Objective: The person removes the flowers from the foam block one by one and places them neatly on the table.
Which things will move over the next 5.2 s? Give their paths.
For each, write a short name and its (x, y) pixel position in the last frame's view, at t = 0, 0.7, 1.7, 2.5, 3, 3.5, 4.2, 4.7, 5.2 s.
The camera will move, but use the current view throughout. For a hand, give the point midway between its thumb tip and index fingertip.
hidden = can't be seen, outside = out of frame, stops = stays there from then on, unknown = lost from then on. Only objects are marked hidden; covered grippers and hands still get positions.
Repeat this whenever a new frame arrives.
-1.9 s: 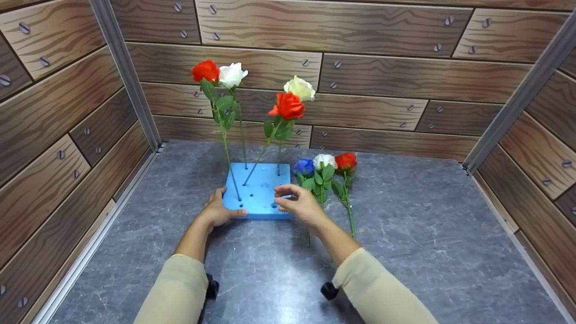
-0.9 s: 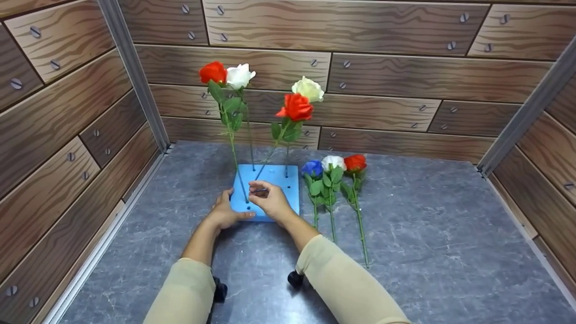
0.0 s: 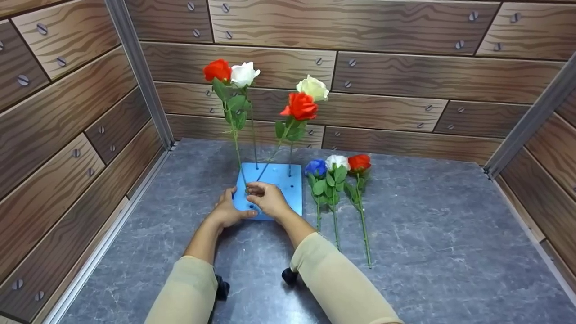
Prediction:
red rose with long leafy stem: (233, 125) (234, 132) (284, 134) (297, 115) (311, 115) (334, 122) (376, 138) (390, 156) (399, 181)
right hand: (256, 194) (255, 194) (262, 189) (284, 187) (303, 194) (327, 205) (369, 218) (389, 230) (401, 240)

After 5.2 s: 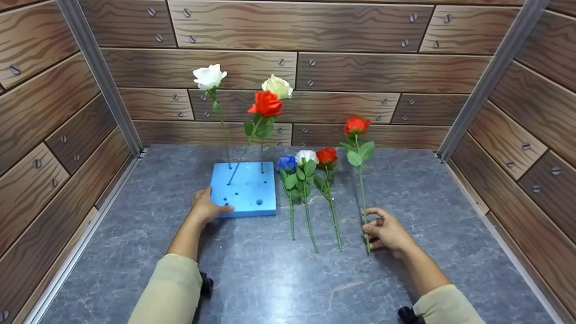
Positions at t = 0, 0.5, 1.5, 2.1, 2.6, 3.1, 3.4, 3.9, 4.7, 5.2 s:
red rose with long leafy stem: (361, 168) (358, 180) (352, 186) stops
right hand: (368, 223) (371, 228) (369, 234) (368, 235) (363, 226) (337, 214) (315, 209) (287, 196) (258, 186) (250, 178)

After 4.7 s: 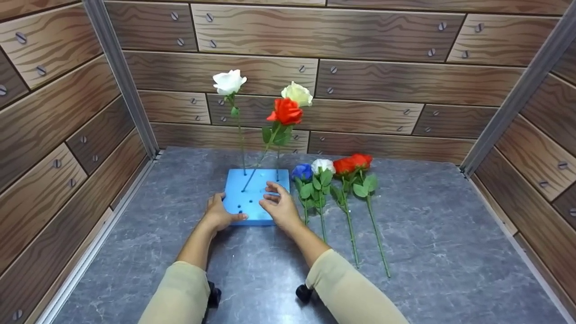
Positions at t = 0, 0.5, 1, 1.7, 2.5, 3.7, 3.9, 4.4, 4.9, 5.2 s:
orange-red rose with leafy stem: (270, 144) (270, 144) (270, 144) (267, 148) (264, 158) (289, 152) (289, 145) (292, 140) (300, 142) (300, 145)
right hand: (273, 194) (265, 186) (260, 184) (254, 186) (253, 189) (263, 185) (265, 184) (268, 181) (272, 180) (274, 183)

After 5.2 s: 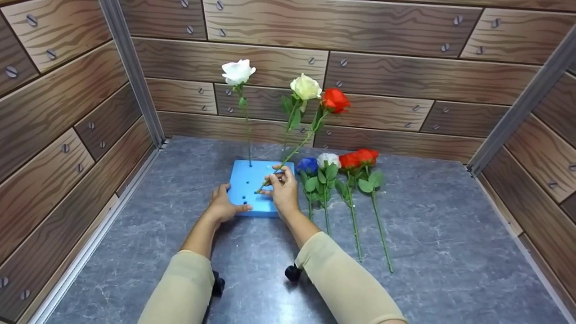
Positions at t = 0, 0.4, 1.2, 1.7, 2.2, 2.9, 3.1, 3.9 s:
orange-red rose with leafy stem: (308, 138) (313, 139) (321, 145) (322, 151) (327, 164) (335, 175) (339, 180) (359, 187)
right hand: (279, 175) (285, 180) (300, 187) (308, 198) (324, 208) (338, 218) (345, 222) (369, 231)

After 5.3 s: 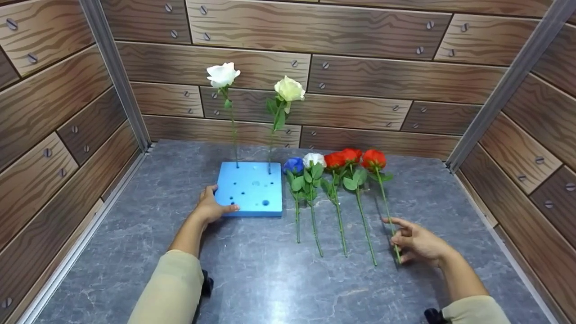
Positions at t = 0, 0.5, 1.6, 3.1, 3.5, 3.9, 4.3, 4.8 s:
right hand: (392, 231) (400, 231) (394, 233) (377, 218) (358, 213) (341, 207) (328, 207) (314, 200)

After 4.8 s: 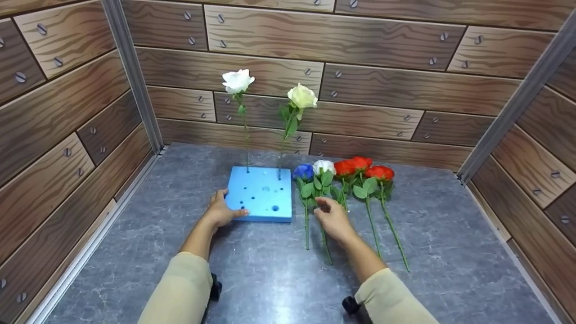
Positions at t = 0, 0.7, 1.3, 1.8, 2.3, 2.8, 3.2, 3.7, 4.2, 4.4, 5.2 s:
pale yellow rose with stem: (287, 131) (287, 131) (287, 131) (287, 131) (287, 131) (286, 133) (289, 135) (285, 138) (286, 139) (288, 139) (299, 138)
right hand: (323, 207) (306, 192) (300, 176) (296, 171) (289, 173) (287, 175) (287, 175) (286, 175) (287, 174) (288, 174) (291, 171)

